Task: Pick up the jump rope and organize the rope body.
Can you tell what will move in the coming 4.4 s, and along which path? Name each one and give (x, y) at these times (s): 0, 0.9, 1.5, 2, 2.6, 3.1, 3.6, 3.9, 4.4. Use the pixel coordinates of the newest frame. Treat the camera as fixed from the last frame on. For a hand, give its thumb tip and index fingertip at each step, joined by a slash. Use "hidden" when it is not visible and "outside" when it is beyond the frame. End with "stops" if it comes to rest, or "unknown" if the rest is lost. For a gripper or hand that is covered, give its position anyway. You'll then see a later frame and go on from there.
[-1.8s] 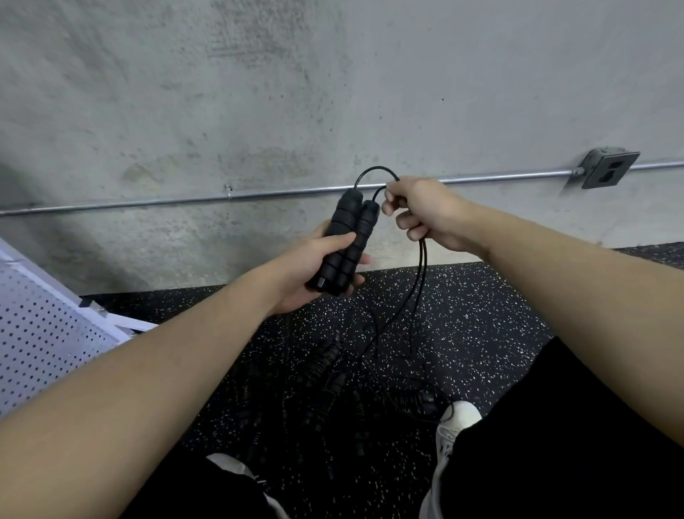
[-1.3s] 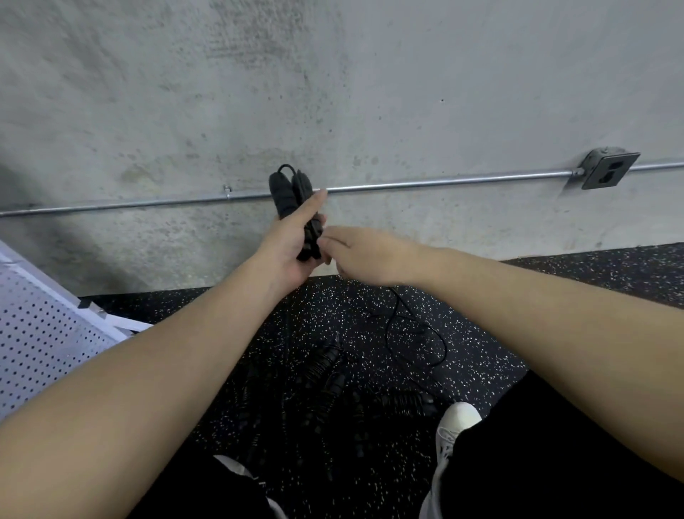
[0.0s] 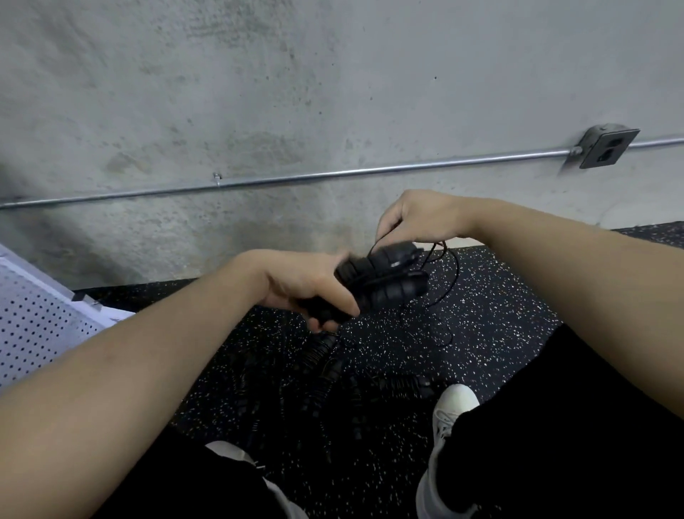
black jump rope with foam handles: (369, 284) (306, 202) (322, 178) (294, 171) (345, 201) (369, 287) (348, 264) (339, 245) (340, 199)
left hand: (355, 318)/(368, 281) (327, 234)/(326, 208) (321, 182)/(338, 198) (291, 176)/(299, 188) (323, 215)/(350, 224) (360, 294)/(356, 276) (351, 266)/(348, 248) (346, 237)/(339, 231) (330, 204)/(329, 207)
right hand: (375, 252)/(382, 255) (323, 217)/(331, 229) (328, 201)/(343, 214) (330, 194)/(336, 222) (360, 244)/(374, 250) (366, 254)/(376, 253) (359, 224)/(372, 244) (349, 220)/(360, 244) (342, 214)/(357, 242)

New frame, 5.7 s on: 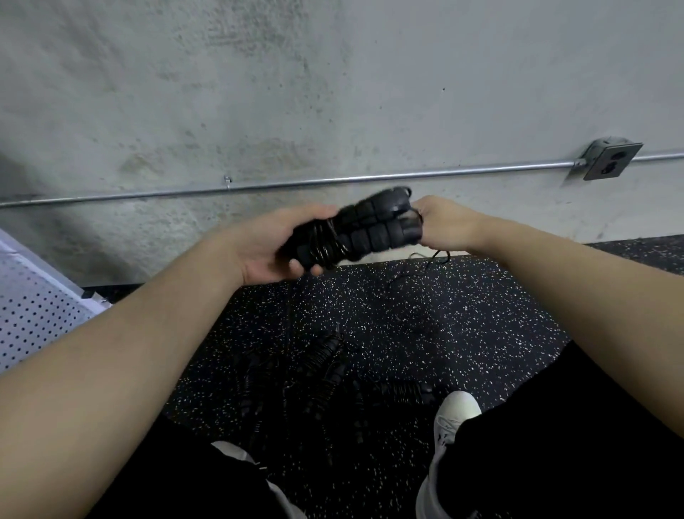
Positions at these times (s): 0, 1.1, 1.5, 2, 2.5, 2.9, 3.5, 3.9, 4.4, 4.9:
black jump rope with foam handles: (353, 231) (341, 235) (348, 227) (333, 204) (350, 231) (363, 287) (342, 259) (338, 238) (342, 223) (325, 204)
left hand: (340, 216)/(353, 236) (338, 224)/(354, 235) (345, 184)/(367, 230) (323, 173)/(357, 200) (346, 200)/(370, 246) (375, 298)/(367, 271) (369, 259)/(344, 262) (354, 224)/(348, 229) (342, 183)/(369, 218) (323, 173)/(359, 191)
right hand: (388, 238)/(401, 246) (357, 211)/(362, 243) (359, 215)/(378, 242) (386, 217)/(383, 238) (382, 246)/(405, 258) (369, 263)/(382, 266) (357, 223)/(370, 264) (356, 207)/(352, 238) (359, 203)/(384, 232) (378, 211)/(403, 235)

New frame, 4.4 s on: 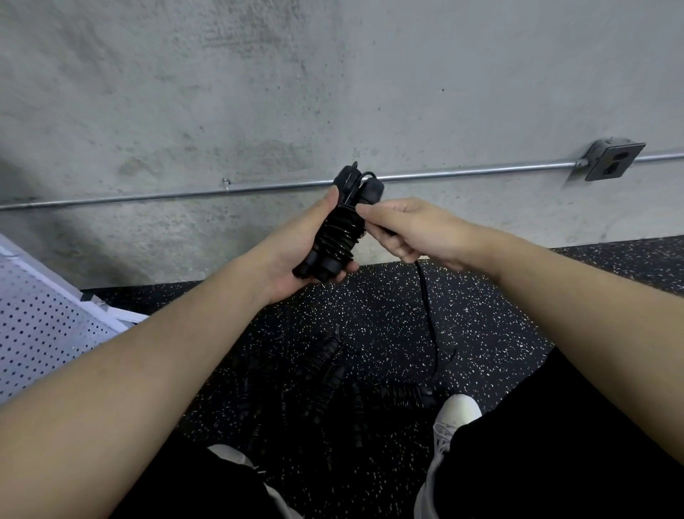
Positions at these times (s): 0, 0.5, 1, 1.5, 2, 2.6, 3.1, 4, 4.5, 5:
black jump rope with foam handles: (339, 227) (321, 208) (341, 249) (352, 286) (335, 252) (332, 226) (326, 226) (344, 292) (341, 251) (336, 246)
left hand: (338, 187)/(366, 221) (319, 176)/(355, 195) (351, 225)/(364, 238) (376, 280)/(373, 277) (358, 227)/(344, 234) (328, 184)/(365, 212) (322, 186)/(363, 221) (388, 275)/(378, 276) (369, 239)/(362, 242) (337, 202)/(362, 245)
right hand: (356, 206)/(380, 236) (375, 215)/(400, 239) (380, 255)/(398, 266) (357, 253)/(370, 260) (359, 214)/(361, 238) (371, 210)/(388, 237) (377, 234)/(420, 259) (357, 250)/(377, 273) (371, 231)/(382, 256) (383, 233)/(405, 257)

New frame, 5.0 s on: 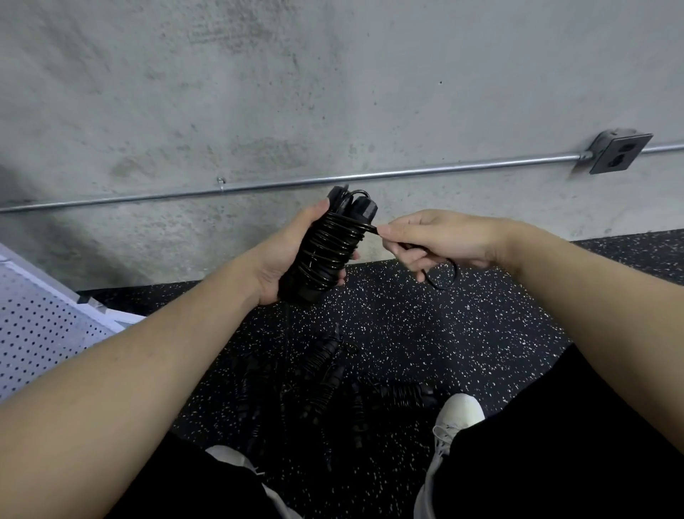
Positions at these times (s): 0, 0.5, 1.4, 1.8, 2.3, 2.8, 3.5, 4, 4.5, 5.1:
black jump rope with foam handles: (328, 247) (343, 294) (339, 264) (341, 265) (348, 268) (334, 255) (337, 254) (335, 250) (330, 255) (317, 253)
left hand: (329, 202)/(356, 246) (371, 284)/(371, 276) (372, 239)/(358, 222) (361, 219)/(355, 200) (356, 217)/(355, 200) (339, 203)/(343, 193) (348, 212)/(357, 191) (354, 212)/(365, 200) (351, 213)/(362, 214) (332, 201)/(341, 200)
right hand: (377, 234)/(400, 258) (383, 285)/(402, 284) (349, 213)/(371, 212) (351, 213)/(341, 192) (347, 211)/(341, 195) (354, 194)/(336, 181) (364, 216)/(385, 197) (364, 215)/(385, 196) (359, 216)/(387, 194) (346, 207)/(347, 203)

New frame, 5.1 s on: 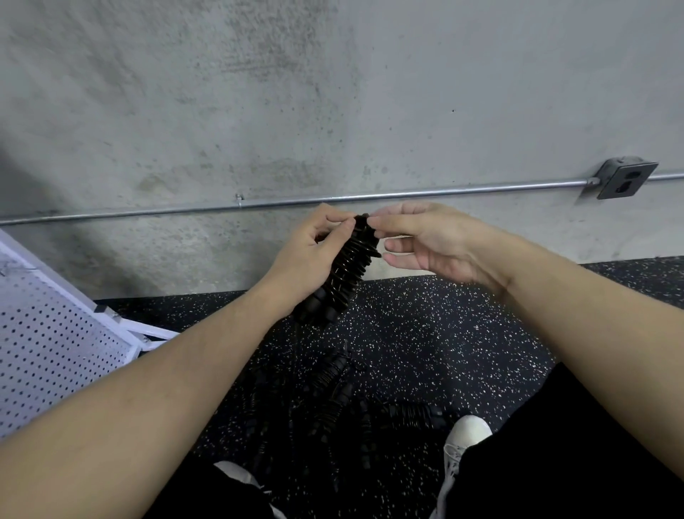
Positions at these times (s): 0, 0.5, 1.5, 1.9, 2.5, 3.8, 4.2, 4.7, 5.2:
black jump rope with foam handles: (338, 270) (340, 276) (336, 269) (326, 271) (333, 267) (255, 311) (211, 339) (221, 390) (222, 404)
left hand: (353, 221)/(362, 220) (359, 232)/(370, 227) (383, 253)/(371, 210) (371, 254)/(365, 228) (357, 260)/(348, 231) (292, 288)/(282, 289) (242, 316)/(223, 313) (236, 373)/(223, 370) (239, 374)/(232, 363)
right hand: (368, 227)/(367, 222) (366, 233)/(371, 239) (365, 237)/(388, 255) (348, 228)/(368, 262) (371, 252)/(404, 266) (286, 247)/(284, 264) (258, 298)/(263, 308) (255, 335)/(256, 340) (282, 371)/(279, 365)

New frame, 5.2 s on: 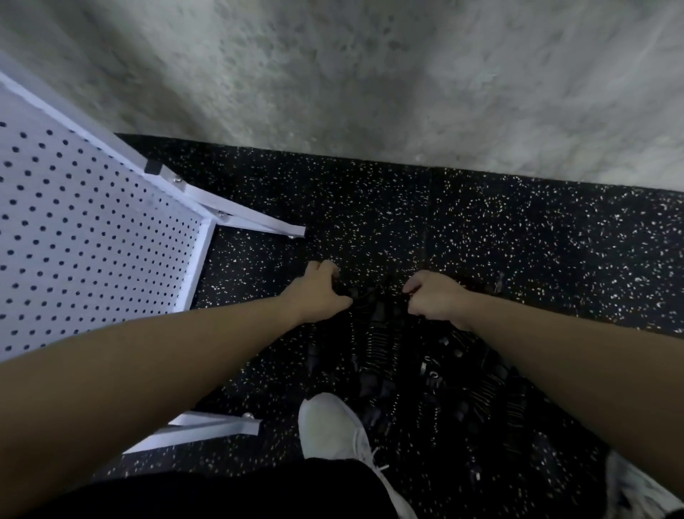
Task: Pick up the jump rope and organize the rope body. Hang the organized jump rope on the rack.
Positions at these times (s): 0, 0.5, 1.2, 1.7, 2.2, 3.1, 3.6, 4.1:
black jump rope with foam handles: (328, 334) (313, 345) (313, 345) (313, 345) hidden hidden hidden hidden
black jump rope with foam handles: (379, 346) (367, 344) (410, 314) hidden hidden hidden hidden hidden
left hand: (353, 299)/(338, 275) (359, 311)/(360, 297) (445, 294)/(424, 224) unknown
right hand: (413, 309)/(403, 293) (397, 322)/(390, 306) (441, 264)/(429, 233) unknown

